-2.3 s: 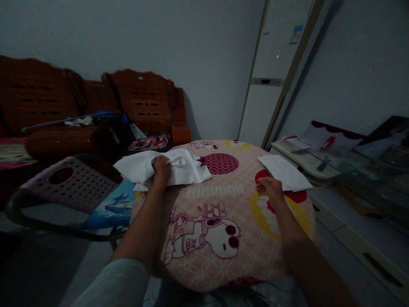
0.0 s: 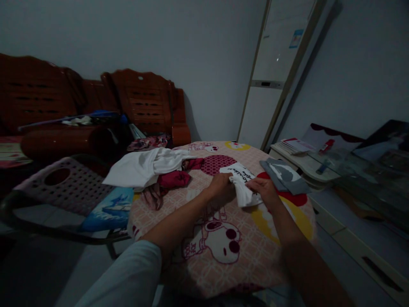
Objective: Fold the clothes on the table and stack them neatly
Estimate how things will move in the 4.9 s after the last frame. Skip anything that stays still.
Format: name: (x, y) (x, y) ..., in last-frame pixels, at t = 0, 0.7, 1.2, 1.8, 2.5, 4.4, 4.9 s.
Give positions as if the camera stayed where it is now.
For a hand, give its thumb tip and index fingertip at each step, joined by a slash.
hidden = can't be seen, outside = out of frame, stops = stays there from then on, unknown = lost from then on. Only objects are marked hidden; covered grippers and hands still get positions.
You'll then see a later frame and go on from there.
white shirt with black lettering: (243, 183) (160, 159) (157, 157) (162, 154) stops
gray top with white sleeves: (284, 176) (284, 176) (284, 176) (284, 176) (284, 176) (217, 193) (241, 181)
left hand: (230, 182)/(233, 181) (155, 153)/(158, 142) (168, 165)/(167, 159) (154, 138)/(155, 136) (202, 167)/(205, 164) (211, 172)/(210, 168) (209, 171)/(212, 177)
right hand: (248, 183)/(247, 186) (252, 185)/(251, 190) (250, 188)/(250, 193) (251, 188)/(250, 194) (250, 189)/(250, 195) (244, 180)/(244, 178) (256, 176)/(256, 173)

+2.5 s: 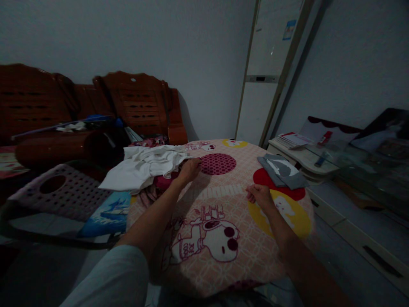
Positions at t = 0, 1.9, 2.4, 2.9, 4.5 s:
gray top with white sleeves: (282, 171) (214, 192) (238, 179) (213, 217) (217, 193)
left hand: (199, 167)/(201, 163) (208, 171)/(207, 167) (205, 171)/(209, 177) unknown
right hand: (247, 186)/(248, 192) (241, 178)/(241, 175) (252, 173)/(253, 169) (236, 184)/(242, 192) (243, 173)/(246, 161)

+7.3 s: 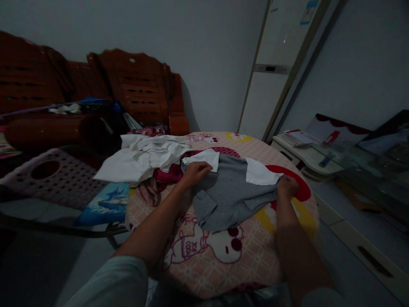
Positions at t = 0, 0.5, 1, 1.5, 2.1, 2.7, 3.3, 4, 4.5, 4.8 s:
gray top with white sleeves: (228, 188) (227, 190) (227, 189) (226, 190) (222, 192) (223, 194) (224, 191) (225, 170) (223, 169) (222, 170)
left hand: (209, 169)/(209, 171) (208, 169)/(208, 170) (213, 181)/(216, 174) (211, 176)/(214, 171) (205, 163)/(201, 150) (206, 164)/(204, 163) (203, 162)/(204, 162) (211, 163)/(214, 152) (234, 202)/(237, 194) (228, 198)/(239, 191)

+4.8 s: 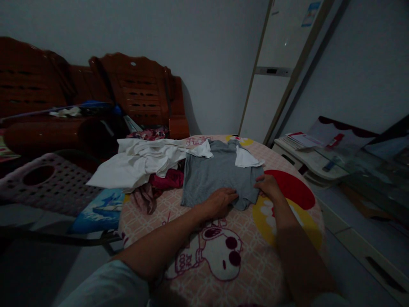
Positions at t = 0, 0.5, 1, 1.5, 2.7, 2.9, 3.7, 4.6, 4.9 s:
gray top with white sleeves: (221, 175) (224, 175) (232, 181) (233, 183) (237, 182) (231, 182) (235, 184) (234, 181) (232, 181)
left hand: (228, 206)/(239, 198) (220, 197)/(230, 194) (230, 210)/(236, 212) (232, 202)/(236, 189) (222, 187)/(225, 180) (193, 171)/(193, 165) (189, 173)/(193, 164) (211, 187)/(216, 179) (208, 182)/(213, 175)
right hand: (256, 184)/(257, 180) (257, 186)/(258, 175) (277, 191)/(274, 187) (271, 174)/(266, 173) (273, 177)/(275, 173) (245, 181)/(243, 182) (204, 207)/(200, 210) (235, 194)/(232, 190) (239, 189)/(237, 189)

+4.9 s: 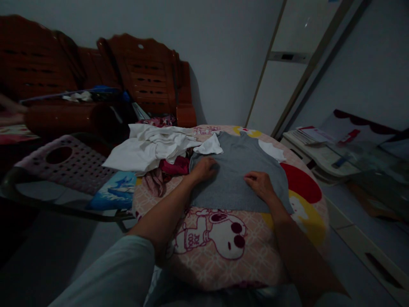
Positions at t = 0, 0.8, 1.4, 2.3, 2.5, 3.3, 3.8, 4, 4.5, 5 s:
left hand: (215, 171)/(219, 165) (237, 197)/(239, 199) (240, 211)/(250, 208) (249, 211)/(253, 207) (241, 195)/(247, 193) (234, 157)/(234, 154) (222, 158)/(223, 153) (222, 159)/(222, 156) (222, 159)/(219, 152) (219, 158)/(218, 153)
right hand: (245, 179)/(243, 180) (250, 174)/(250, 177) (254, 174)/(254, 176) (258, 173)/(258, 177) (257, 175)/(258, 181) (256, 176)/(255, 181) (254, 177)/(253, 181) (247, 164)/(243, 163) (239, 153)/(239, 149) (231, 166)/(231, 161)

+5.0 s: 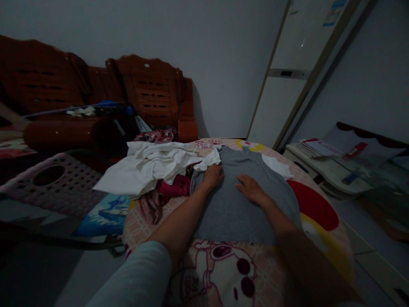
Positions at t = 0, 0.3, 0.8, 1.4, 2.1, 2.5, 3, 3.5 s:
gray top with white sleeves: (242, 194) (245, 194) (244, 194) (244, 193) (243, 193) (252, 195) (255, 195) (255, 195)
left hand: (222, 174)/(221, 169) (207, 170)/(209, 164) (205, 167)/(207, 164) (208, 162)/(204, 156) (200, 152)/(199, 155) (225, 160)/(227, 160) (222, 159)/(224, 155) (215, 169)/(217, 164)
right hand: (235, 183)/(236, 178) (231, 199)/(230, 188) (231, 199)/(231, 188) (231, 199)/(231, 188) (231, 199)/(231, 189) (232, 199)/(231, 189) (236, 195)/(233, 184) (232, 200)/(229, 195)

